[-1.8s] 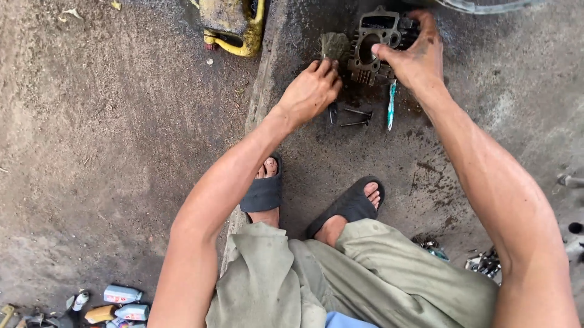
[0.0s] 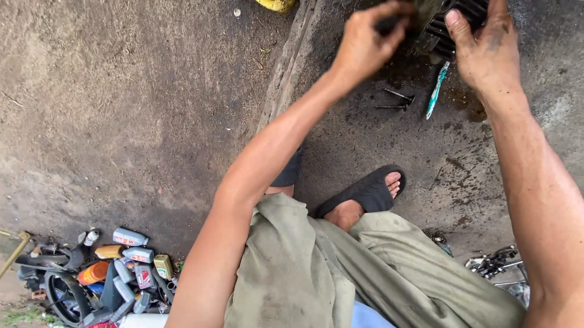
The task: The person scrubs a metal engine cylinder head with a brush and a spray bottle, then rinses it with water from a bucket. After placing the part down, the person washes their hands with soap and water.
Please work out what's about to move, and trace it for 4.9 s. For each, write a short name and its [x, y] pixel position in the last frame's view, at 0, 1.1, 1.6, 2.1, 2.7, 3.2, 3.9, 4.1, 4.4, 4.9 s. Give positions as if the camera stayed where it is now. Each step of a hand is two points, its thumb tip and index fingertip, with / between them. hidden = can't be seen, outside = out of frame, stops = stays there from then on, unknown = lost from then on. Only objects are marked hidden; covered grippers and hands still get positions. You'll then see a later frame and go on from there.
paintbrush with black and green handle: [407, 20] [393, 61] [390, 79] [364, 62] [425, 6] [389, 5] [374, 25] [381, 29] [376, 27] [377, 10]
finned metal engine cylinder: [449, 23] [443, 24] [445, 29] [447, 30] [457, 22] [429, 31] [416, 20] [421, 26] [424, 23] [416, 34]
left hand: [400, 14]/[403, 5] [396, 70]/[398, 49] [392, 86]/[397, 66] [374, 63]/[376, 46] [420, 11]/outside [402, 1]/outside [383, 26]/[389, 11] [393, 30]/[398, 13] [385, 35]/[394, 20] [390, 16]/[396, 1]
right hand: [445, 10]/outside [450, 13]/outside [467, 5]/[491, 23] [447, 29]/outside [419, 60]/outside [429, 84]/outside [408, 48]/outside [414, 52]/outside [414, 55]/outside [419, 70]/outside

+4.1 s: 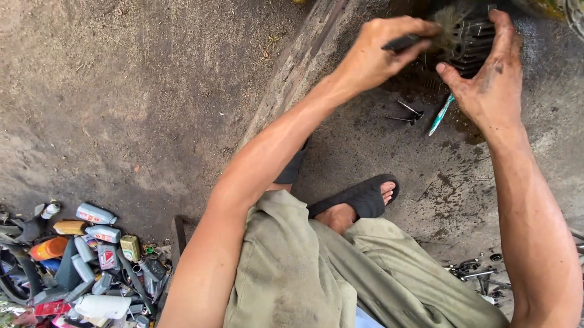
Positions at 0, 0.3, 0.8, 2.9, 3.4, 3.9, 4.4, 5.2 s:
paintbrush with black and green handle: [423, 37] [418, 35] [427, 17] hidden [396, 14] outside [425, 14] outside
finned metal engine cylinder: [464, 42] [467, 39] [459, 50] [493, 36] stops
blue spray bottle with black trigger: hidden hidden hidden outside [362, 92] [323, 59] [332, 71] [365, 87]
left hand: [429, 40]/[439, 24] [419, 44]/[432, 30] [433, 25]/[442, 11] [557, 29]/outside [458, 66]/[454, 46] [428, 55]/[427, 38] [428, 75]/[425, 62] [461, 62]/[469, 32]
right hand: [442, 66]/[494, 13] [442, 69]/[491, 16] [444, 84]/[491, 12] [451, 72]/[525, 41] [367, 109]/[358, 86] [349, 81]/[331, 63] [364, 112]/[351, 98] [581, 46]/[574, 45]

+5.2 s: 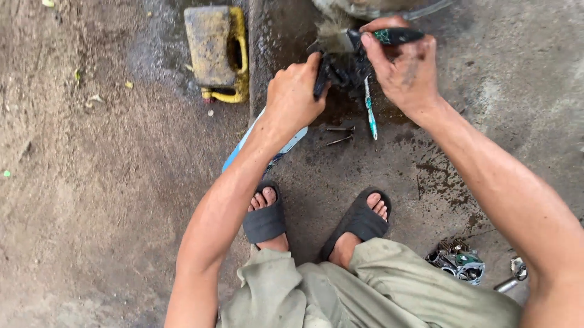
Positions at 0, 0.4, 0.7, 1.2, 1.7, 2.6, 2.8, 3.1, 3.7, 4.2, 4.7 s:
paintbrush with black and green handle: [358, 39] [396, 56] [423, 70] [329, 87] [308, 91] [313, 105] [306, 96] [318, 100] [316, 91] [307, 89] [408, 90]
blue spray bottle with black trigger: [272, 135] [279, 142] [271, 148] [258, 144] [250, 143] [253, 137] [248, 140] [238, 136] [246, 146] [250, 148] [235, 132]
left hand: [325, 84]/[315, 65] [333, 96]/[327, 79] [337, 114]/[332, 93] [312, 93]/[303, 83] [302, 95]/[299, 76] [312, 95]/[313, 76] [306, 97]/[308, 79] [294, 91]/[296, 62] [286, 100]/[286, 74] [280, 101]/[278, 74] [258, 76]/[247, 41]
right hand: [369, 37]/[370, 38] [394, 58]/[393, 63] [413, 70]/[412, 68] [345, 94]/[345, 84] [337, 100]/[322, 86] [328, 122]/[324, 110] [321, 116]/[313, 100] [329, 108]/[324, 96] [324, 111]/[318, 95] [306, 106]/[304, 94] [391, 95]/[382, 82]

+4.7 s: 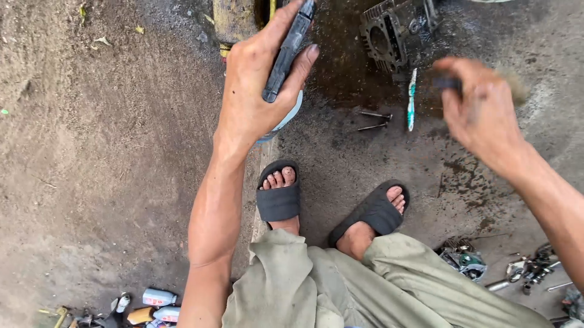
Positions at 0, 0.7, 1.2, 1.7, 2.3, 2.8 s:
paintbrush with black and green handle: [479, 87] [440, 63] [434, 83] [475, 91] [389, 106] [379, 112]
finned metal engine cylinder: [398, 33] [365, 49] [374, 45] [371, 66] stops
blue spray bottle with black trigger: [278, 111] [253, 127] [253, 131] [266, 132] [265, 138] [272, 138]
left hand: [315, 49]/[310, 2] [305, 84]/[304, 45] [324, 102]/[329, 77] [337, 97]/[335, 86] [333, 110]/[339, 85] [343, 114]/[350, 92]
right hand: [445, 87]/[438, 70] [384, 80]/[384, 29] [403, 64]/[388, 66] [455, 88]/[466, 87] [378, 123]/[380, 111] [390, 134]/[382, 120]

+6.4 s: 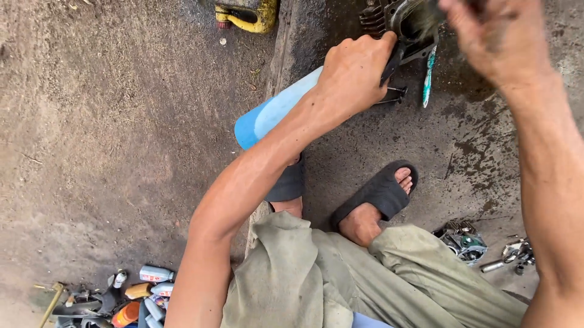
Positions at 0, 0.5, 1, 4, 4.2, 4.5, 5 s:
paintbrush with black and green handle: [447, 5] [441, 15] hidden [424, 12] outside outside [395, 11]
blue spray bottle with black trigger: [292, 106] [283, 107] [279, 115] hidden hidden hidden hidden
left hand: [377, 79]/[382, 53] [361, 88]/[377, 42] [357, 96]/[365, 65] unknown
right hand: outside/[449, 10] [437, 8]/[439, 4] [457, 10]/[457, 0] [429, 18]/[423, 6] outside outside unknown

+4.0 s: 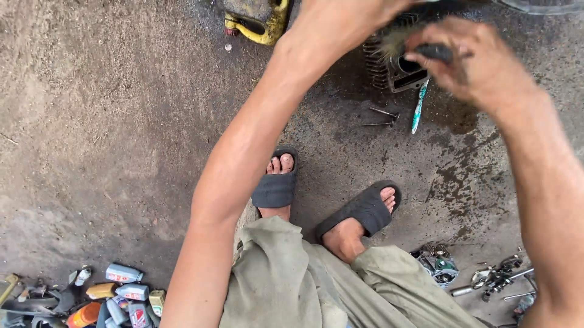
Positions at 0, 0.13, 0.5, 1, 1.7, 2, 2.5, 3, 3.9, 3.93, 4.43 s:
paintbrush with black and green handle: [415, 48] [442, 16] [416, 18] [390, 44] [344, 67] [369, 77] [362, 104] [332, 73] [329, 72] [329, 73] [321, 48]
finned metal engine cylinder: [400, 56] [400, 56] [400, 56] [400, 56] [402, 56] [411, 57] [411, 57] [399, 44] [429, 62] [428, 61] [422, 54]
right hand: [419, 54]/[415, 43] [433, 31]/[437, 24] [421, 30]/[424, 26] unknown

